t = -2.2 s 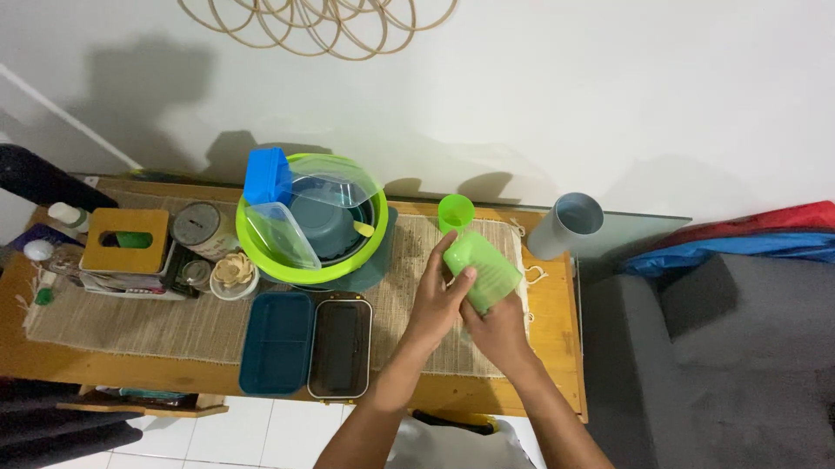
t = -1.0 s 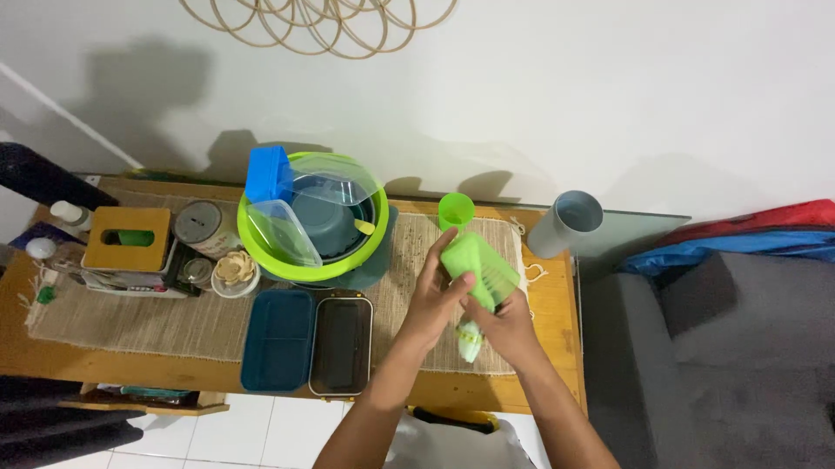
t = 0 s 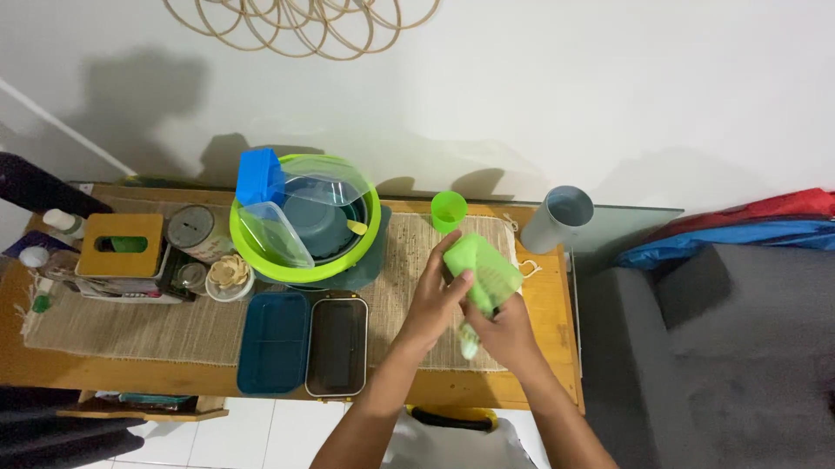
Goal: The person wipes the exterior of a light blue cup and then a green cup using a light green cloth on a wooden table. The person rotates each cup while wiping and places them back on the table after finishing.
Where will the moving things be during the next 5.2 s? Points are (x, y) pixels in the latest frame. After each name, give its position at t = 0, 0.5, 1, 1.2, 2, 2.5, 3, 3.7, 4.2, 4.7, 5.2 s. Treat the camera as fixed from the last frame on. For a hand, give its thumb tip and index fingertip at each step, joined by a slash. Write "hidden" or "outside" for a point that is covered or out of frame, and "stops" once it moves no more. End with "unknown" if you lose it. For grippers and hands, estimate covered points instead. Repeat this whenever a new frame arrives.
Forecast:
translucent green plastic cup: (483, 271) (487, 270) (482, 267) (481, 264) (477, 254) (473, 256) (458, 249) (467, 256) (473, 258) (477, 254) (471, 258)
light green cloth: (468, 339) (468, 341) (470, 337) (471, 335) (465, 326) (468, 329) (470, 305) (470, 318) (480, 323) (473, 316) (468, 319)
left hand: (475, 272)/(459, 231) (478, 273)/(461, 232) (480, 269)/(457, 226) (475, 266)/(453, 223) (469, 251)/(453, 218) (461, 251)/(448, 221) (446, 243)/(431, 222) (457, 252)/(436, 221) (457, 266)/(446, 225) (470, 266)/(453, 225) (464, 260)/(448, 221)
right hand: (465, 307)/(463, 289) (462, 304)/(462, 281) (463, 303)/(459, 283) (464, 292)/(462, 271) (456, 288)/(457, 266) (456, 285)/(458, 262) (477, 288)/(463, 261) (469, 293)/(466, 287) (489, 286)/(478, 289) (474, 289)/(466, 289) (463, 296)/(454, 291)

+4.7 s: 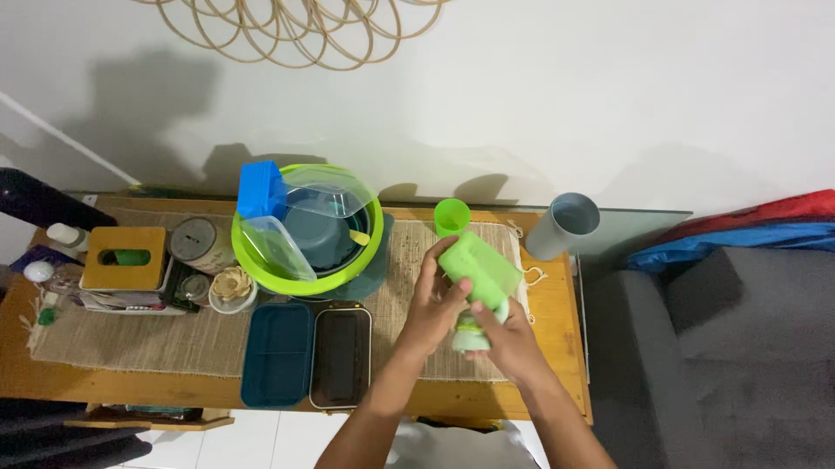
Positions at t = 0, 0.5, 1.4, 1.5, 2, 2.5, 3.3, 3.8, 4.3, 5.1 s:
left hand: (471, 283)/(454, 239) (465, 277)/(449, 235) (459, 280)/(442, 233) (460, 273)/(442, 233) (462, 270)/(444, 238) (463, 271)/(445, 238) (456, 271)/(447, 241) (464, 275)/(451, 239) (460, 284)/(442, 240) (457, 273)/(444, 240)
right hand: (476, 303)/(468, 303) (464, 311)/(456, 305) (462, 316)/(449, 309) (459, 316)/(448, 306) (457, 310)/(455, 308) (457, 308)/(453, 304) (461, 313)/(454, 305) (460, 314)/(452, 308) (462, 320)/(446, 308) (457, 312)/(448, 314)

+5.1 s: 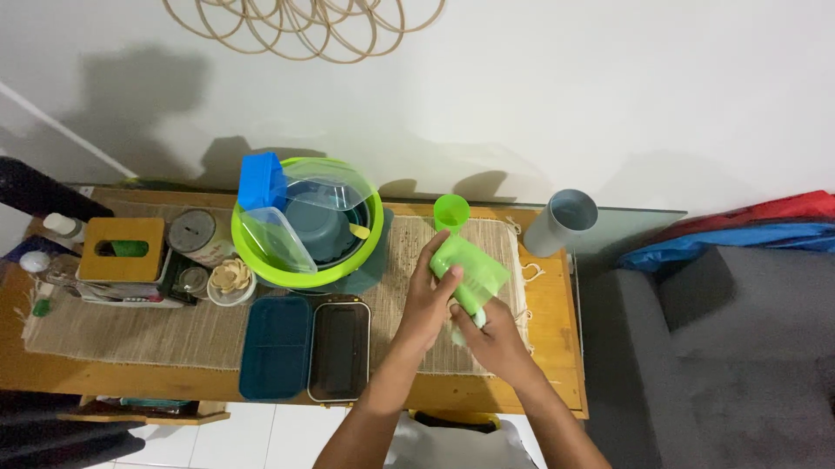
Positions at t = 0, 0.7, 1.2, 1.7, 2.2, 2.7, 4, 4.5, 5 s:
translucent green plastic cup: (468, 272) (473, 271) (477, 271) (475, 251) (545, 243) (581, 204) (569, 208) stops
bright green plastic cup: (451, 212) (451, 212) (451, 212) (451, 212) (451, 212) (451, 212) (451, 212) (449, 207) (453, 232)
light green cloth: (475, 320) (479, 319) (502, 322) (508, 314) (545, 291) (581, 246) (482, 251) (466, 246) (474, 278)
left hand: (457, 265)/(444, 233) (454, 262)/(449, 234) (476, 282)/(457, 237) (478, 263)/(445, 244) (552, 266)/(528, 222) (585, 228)/(565, 184) (467, 222)/(427, 199) (460, 221)/(427, 200) (473, 243)/(431, 214)
right hand: (457, 304)/(448, 306) (459, 304)/(456, 300) (507, 299)/(500, 296) (534, 295)/(522, 269) (560, 273)/(565, 241) (593, 232)/(604, 200) (487, 236)/(486, 209) (472, 232)/(466, 209) (485, 265)/(477, 232)

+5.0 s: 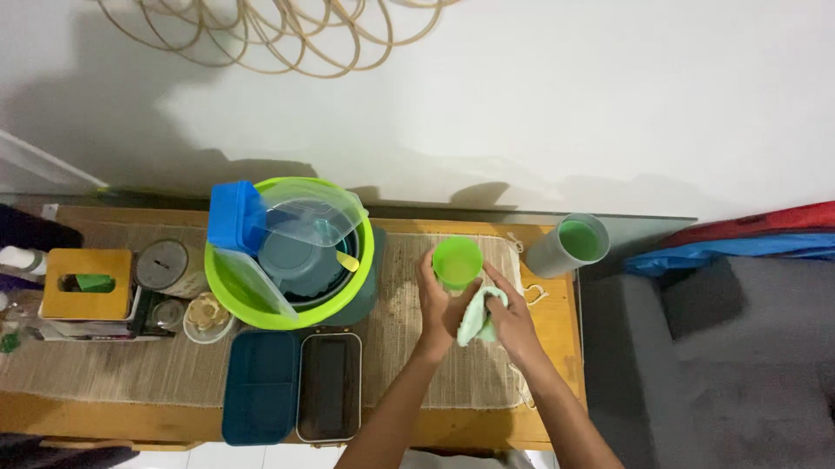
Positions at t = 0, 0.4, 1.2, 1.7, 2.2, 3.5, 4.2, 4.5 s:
bright green plastic cup: (457, 263) (426, 284) (438, 302) (438, 309) (431, 297) (453, 309) (453, 298) (472, 292)
light green cloth: (479, 315) (505, 312) (461, 337) (455, 345) (441, 336) (466, 349) (484, 331) (495, 324)
left hand: (479, 278)/(434, 244) (451, 300)/(401, 268) (441, 326)/(439, 284) (420, 323)/(439, 289) (408, 305)/(412, 276) (430, 317)/(429, 290) (463, 321)/(467, 294) (469, 314)/(476, 283)
right hand: (492, 302)/(483, 265) (526, 307)/(510, 309) (455, 349)/(467, 324) (475, 325)/(479, 300) (464, 319)/(465, 292) (493, 331)/(498, 299) (462, 351)/(484, 311) (498, 331)/(506, 303)

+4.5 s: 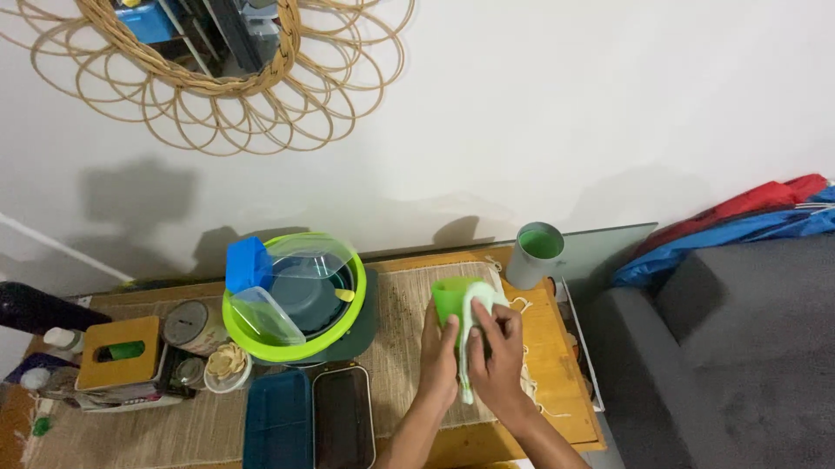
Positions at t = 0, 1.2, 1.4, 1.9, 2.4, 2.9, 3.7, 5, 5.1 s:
left hand: (449, 316)/(454, 293) (453, 311)/(441, 284) (473, 310)/(456, 286) (471, 315)/(462, 292) (471, 316)/(469, 296) (464, 316)/(465, 298) (463, 309)/(456, 284) (459, 321)/(462, 292) (453, 318)/(451, 284)
right hand: (478, 328)/(478, 300) (503, 305)/(497, 279) (491, 314)/(482, 293) (494, 310)/(482, 291) (502, 309)/(492, 289) (502, 306)/(491, 286) (500, 311)/(492, 286) (476, 328)/(484, 295) (492, 317)/(497, 285)

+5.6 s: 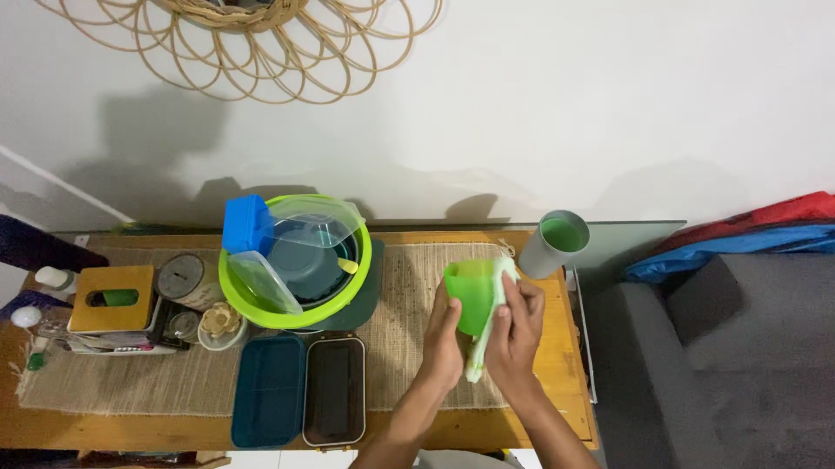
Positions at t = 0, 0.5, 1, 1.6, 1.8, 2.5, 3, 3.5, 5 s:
left hand: (455, 299)/(456, 270) (465, 306)/(466, 272) (472, 305)/(468, 276) (469, 297)/(462, 271) (459, 292)/(453, 266) (472, 306)/(470, 281) (467, 305)/(472, 285) (450, 303)/(457, 275) (460, 299)/(461, 275)

